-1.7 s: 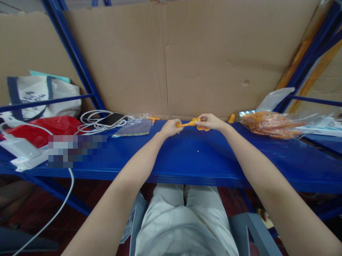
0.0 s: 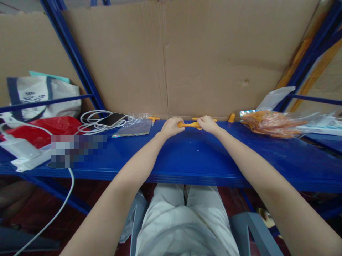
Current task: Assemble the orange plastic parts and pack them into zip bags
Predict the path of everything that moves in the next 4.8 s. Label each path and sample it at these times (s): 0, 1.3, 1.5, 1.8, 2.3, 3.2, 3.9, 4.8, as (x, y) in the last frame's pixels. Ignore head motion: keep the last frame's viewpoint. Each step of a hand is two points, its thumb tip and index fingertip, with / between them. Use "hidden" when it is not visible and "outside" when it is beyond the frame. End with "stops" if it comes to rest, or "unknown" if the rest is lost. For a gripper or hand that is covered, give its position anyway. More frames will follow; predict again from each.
right hand: (196, 118)/(196, 127) (194, 125)/(196, 125) (194, 126)/(197, 126) (195, 127)/(197, 127) (195, 131)/(195, 130) (195, 128)/(196, 128) (195, 127)/(196, 126) (195, 131)/(195, 133)

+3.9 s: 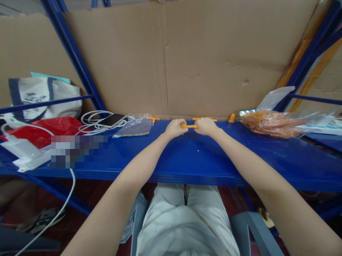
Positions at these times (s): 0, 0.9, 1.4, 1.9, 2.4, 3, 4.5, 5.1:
orange T-handle corkscrew: (184, 126) (186, 126) (184, 126) (182, 126) (180, 125) (179, 121) (190, 123) (190, 123)
left hand: (185, 129)/(185, 127) (184, 128)/(186, 125) (183, 129)/(185, 125) (184, 128)/(182, 125) (181, 127)/(180, 125) (176, 128)/(179, 116) unknown
right hand: (195, 128)/(196, 126) (195, 132)/(195, 133) (194, 131)/(194, 131) (196, 130)/(195, 128) (194, 130)/(192, 125) (193, 126)/(193, 121) (195, 130)/(191, 126) (196, 130)/(192, 127)

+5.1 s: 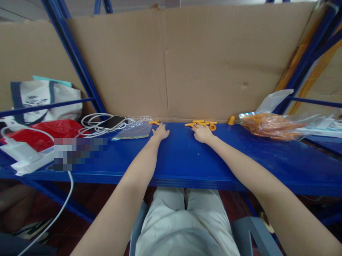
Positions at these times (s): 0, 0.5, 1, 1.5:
orange T-handle corkscrew: (156, 123) (160, 125) (171, 129) (183, 133)
left hand: (168, 129)/(166, 124) (175, 132)/(175, 131) (185, 131)/(191, 128) (182, 135)/(185, 132)

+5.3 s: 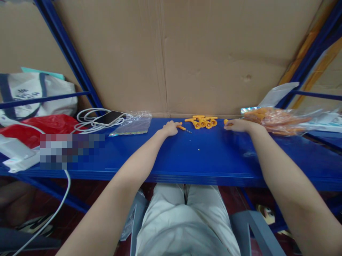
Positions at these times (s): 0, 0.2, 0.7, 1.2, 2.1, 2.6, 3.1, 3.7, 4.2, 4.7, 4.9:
orange plastic corkscrew sleeve: (227, 122) (223, 123) (209, 122) (205, 123) (204, 125) (204, 124) stops
left hand: (175, 129)/(181, 124) (177, 130)/(180, 127) (179, 127)/(180, 124) (181, 128)/(183, 123) (185, 128)/(188, 123) (185, 129)/(187, 122) stops
right hand: (224, 128)/(222, 129) (219, 126)/(217, 125) (209, 126)/(203, 121) (205, 127)/(200, 123) (204, 127)/(197, 124) (201, 127)/(196, 124) (201, 129)/(199, 120) (203, 117)/(201, 123) (201, 118)/(202, 126) (202, 119)/(203, 126) (200, 127)/(203, 122)

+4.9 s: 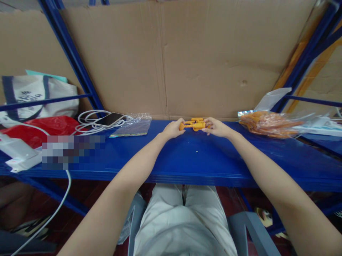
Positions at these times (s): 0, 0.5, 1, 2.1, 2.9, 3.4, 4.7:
orange T-handle corkscrew: (184, 127) (184, 127) (184, 126) (184, 126) (185, 126) (183, 126) (202, 116)
orange plastic corkscrew sleeve: (199, 126) (200, 126) (198, 126) (199, 126) (200, 126) (198, 126) (210, 120)
left hand: (183, 131)/(184, 124) (184, 131)/(185, 125) (184, 130)/(185, 125) (184, 129)/(185, 124) (185, 129)/(185, 124) (183, 129)/(183, 124) (195, 133)/(197, 129)
right hand: (199, 129)/(201, 124) (200, 121)/(204, 131) (198, 125)/(203, 129) (198, 124)/(202, 131) (201, 117)/(201, 132) (199, 130)/(198, 124) (211, 122)/(207, 116)

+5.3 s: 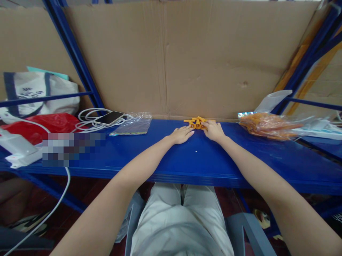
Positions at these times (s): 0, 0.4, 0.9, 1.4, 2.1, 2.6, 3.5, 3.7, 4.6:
orange T-handle corkscrew: (189, 122) (189, 122) (189, 122) (189, 122) (189, 122) (192, 123) (196, 125) (196, 125) (194, 129)
orange plastic corkscrew sleeve: (192, 126) (191, 126) (191, 126) (191, 126) (194, 126) (202, 127) (205, 128) (205, 127) (205, 124)
orange T-handle corkscrew: (200, 119) (200, 119) (200, 119) (200, 119) (202, 119) (206, 119) (208, 120) (208, 120) hidden
clear zip bag: (133, 125) (133, 125) (135, 125) (157, 126) (169, 127) (168, 128) (161, 128) (163, 129) (174, 128)
left hand: (194, 132)/(194, 129) (182, 127)/(182, 122) (159, 128)/(154, 126) (180, 132)/(176, 130) (181, 136)/(188, 135) (176, 133)/(179, 132) (171, 129)/(165, 126) (172, 130)/(166, 127) (176, 132)/(175, 126)
right hand: (204, 128)/(200, 124) (204, 130)/(201, 125) (205, 130)/(202, 126) (195, 131)/(191, 124) (197, 129)/(195, 127) (205, 128)/(204, 128) (202, 128)/(204, 128) (204, 128)/(204, 126) (205, 124)/(202, 122)

